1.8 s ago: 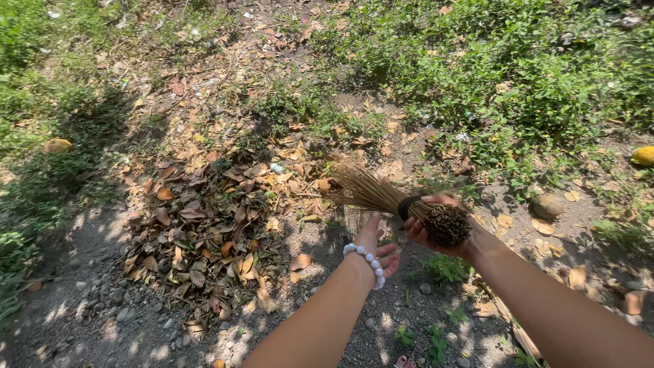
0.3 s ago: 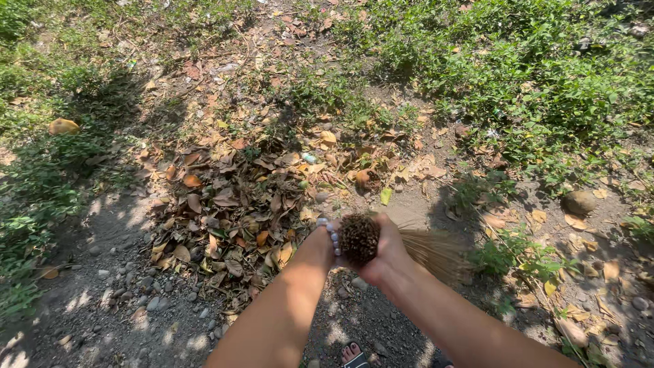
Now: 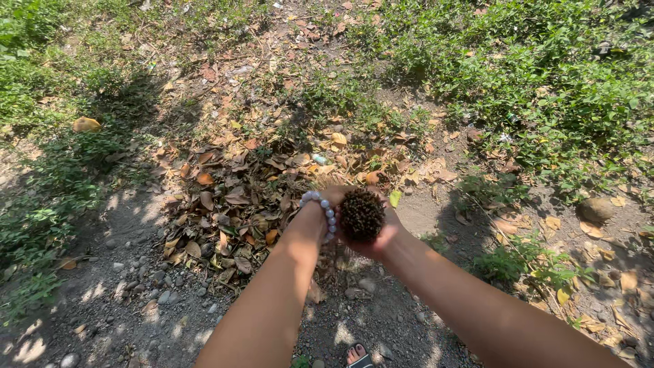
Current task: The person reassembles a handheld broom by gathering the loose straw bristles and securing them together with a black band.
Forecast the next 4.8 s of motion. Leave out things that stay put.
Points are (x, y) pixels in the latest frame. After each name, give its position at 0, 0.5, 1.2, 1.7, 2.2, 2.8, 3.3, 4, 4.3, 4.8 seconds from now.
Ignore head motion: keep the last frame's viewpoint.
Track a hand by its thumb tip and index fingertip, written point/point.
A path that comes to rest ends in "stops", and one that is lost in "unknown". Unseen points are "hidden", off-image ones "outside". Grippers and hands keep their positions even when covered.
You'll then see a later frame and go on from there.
brown straw broom with black band: (360, 218) (381, 258) (292, 243) (272, 281) (291, 214) (355, 195) (366, 279) (378, 221) (387, 277) (365, 241)
left hand: (361, 189)/(364, 196) (378, 221)/(376, 234) (314, 230)/(323, 244) (272, 259)/(289, 262) (288, 202)/(307, 205) (344, 185)/(359, 194) (322, 295)/(328, 299) (335, 273)/(339, 280) (339, 278)/(353, 286) (337, 275)/(352, 278)
right hand: (359, 185)/(346, 189) (389, 239)/(364, 238) (315, 245)/(311, 258) (266, 265)/(265, 275) (286, 212)/(285, 222) (378, 177)/(369, 209) (378, 280)/(373, 288) (400, 234)/(395, 236) (382, 268)/(379, 275) (392, 250)/(388, 249)

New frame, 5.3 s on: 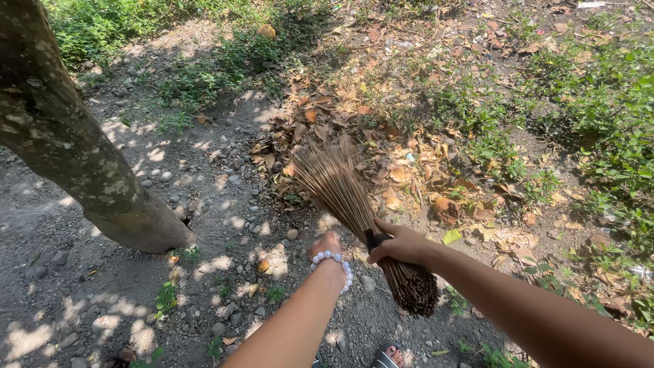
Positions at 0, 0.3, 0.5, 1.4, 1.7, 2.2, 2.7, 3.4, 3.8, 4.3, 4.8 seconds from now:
brown straw broom with black band: (363, 223) (375, 258) (401, 245) (377, 232) (415, 247) (422, 239) (445, 217) (446, 234) (441, 214) (471, 207) (539, 265)
left hand: (329, 233)/(337, 241) (326, 239)/(336, 247) (320, 244)/(330, 249) (316, 255)/(325, 254) (331, 244)/(339, 244) (340, 243)/(346, 244) (347, 246)/(350, 247) (359, 240)/(363, 248) (375, 228)/(379, 241) (470, 200)/(480, 225) (496, 227)/(489, 241)
right hand: (375, 260)/(378, 222) (387, 243)/(384, 260) (402, 247)/(406, 256) (394, 259)/(389, 243) (422, 246)/(426, 255) (451, 238)/(455, 250) (464, 229)/(463, 229) (478, 258)/(466, 243) (448, 224)/(452, 216) (503, 217)/(475, 235) (525, 255)/(516, 262)

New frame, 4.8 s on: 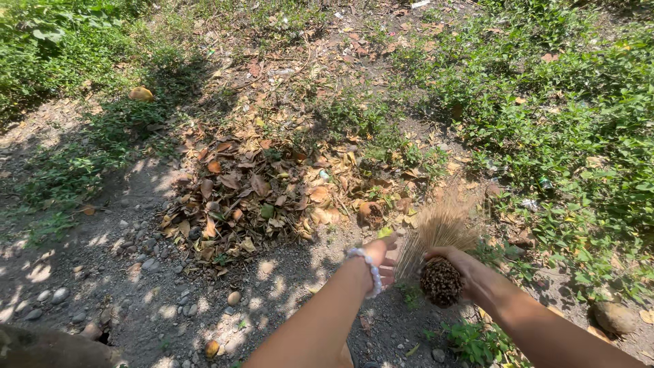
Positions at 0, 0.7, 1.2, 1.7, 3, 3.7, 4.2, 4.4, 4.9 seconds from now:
brown straw broom with black band: (439, 256) (454, 201) (393, 206) (421, 182) (319, 176) (229, 222) (252, 189) (261, 180) (285, 164)
left hand: (393, 236)/(395, 248) (419, 184)/(420, 200) (380, 189)/(384, 213) (430, 174)/(433, 196) (321, 165)/(325, 177) (233, 212)/(244, 220) (268, 176)/(278, 185) (268, 169)/(278, 178) (297, 148)/(306, 157)
right hand: (425, 252)/(423, 259) (479, 217)/(481, 232) (391, 198)/(386, 210) (425, 180)/(419, 196) (306, 146)/(296, 160) (216, 208)/(217, 225) (245, 177)/(245, 189) (254, 168)/(254, 180) (281, 147)/(276, 158)

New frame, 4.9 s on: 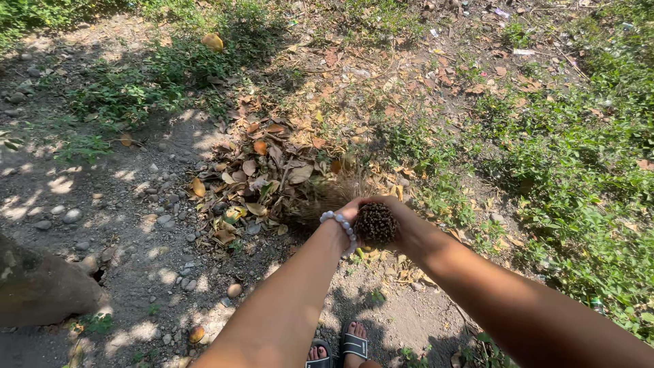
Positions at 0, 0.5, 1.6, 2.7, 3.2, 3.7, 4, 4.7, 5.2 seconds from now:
brown straw broom with black band: (360, 217) (354, 154) (191, 234) (157, 203) (217, 276) (213, 287) (243, 271) (183, 223) (246, 205)
left hand: (379, 203)/(383, 214) (346, 154)/(351, 166) (142, 235)/(154, 249) (115, 211)/(152, 223) (226, 248)/(237, 259) (213, 251)/(226, 261) (238, 262)/(248, 270) (193, 204)/(200, 215) (268, 208)/(267, 214)
right hand: (365, 198)/(354, 208) (360, 142)/(344, 132) (195, 210)/(186, 225) (119, 202)/(111, 216) (210, 261)/(195, 278) (207, 269)/(190, 295) (220, 273)/(197, 295) (180, 208)/(172, 220) (252, 198)/(249, 210)

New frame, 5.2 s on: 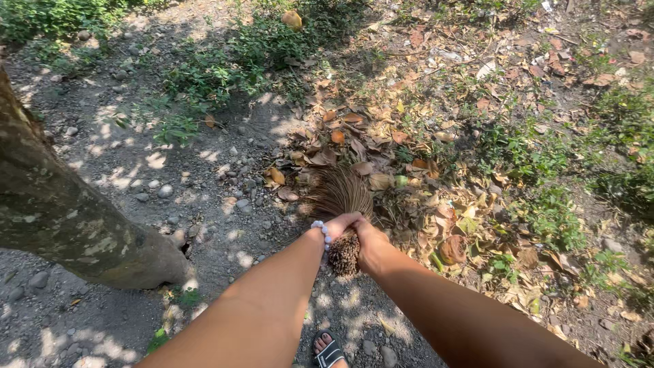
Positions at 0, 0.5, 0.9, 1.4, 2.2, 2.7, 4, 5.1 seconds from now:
brown straw broom with black band: (343, 217) (407, 228) (413, 244) (283, 236) (203, 193) (233, 172) (367, 344) outside
left hand: (364, 220)/(361, 226) (426, 230)/(431, 237) (427, 223)/(428, 232) (292, 212)/(298, 223) (192, 177)/(203, 190) (193, 218)/(207, 230) (279, 335)/(286, 327) outside
right hand: (356, 215)/(350, 225) (428, 237)/(419, 247) (407, 232)/(385, 234) (277, 224)/(258, 234) (210, 184)/(202, 193) (198, 169)/(188, 177) (355, 346)/(345, 351) outside

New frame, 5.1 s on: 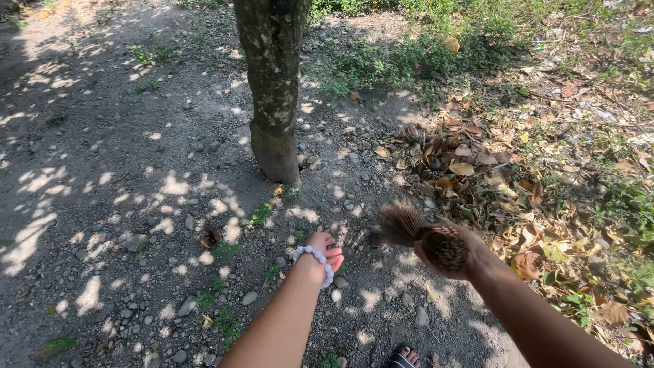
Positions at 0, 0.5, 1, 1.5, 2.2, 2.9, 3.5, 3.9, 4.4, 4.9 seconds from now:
brown straw broom with black band: (424, 235) (370, 254) (353, 282) (397, 291) (299, 303) (221, 327) outside outside outside outside
left hand: (324, 238)/(331, 242) (312, 259)/(318, 261) (301, 276)/(309, 280) (320, 282)/(327, 284) (286, 270)/(301, 274) (211, 323)/(231, 330) outside outside outside outside
right hand: (441, 223)/(428, 235) (359, 259)/(360, 252) (327, 306)/(337, 304) (409, 286)/(405, 288) outside/(320, 327) (211, 306)/(231, 304) (173, 320)/(200, 309) outside/(133, 365) outside outside

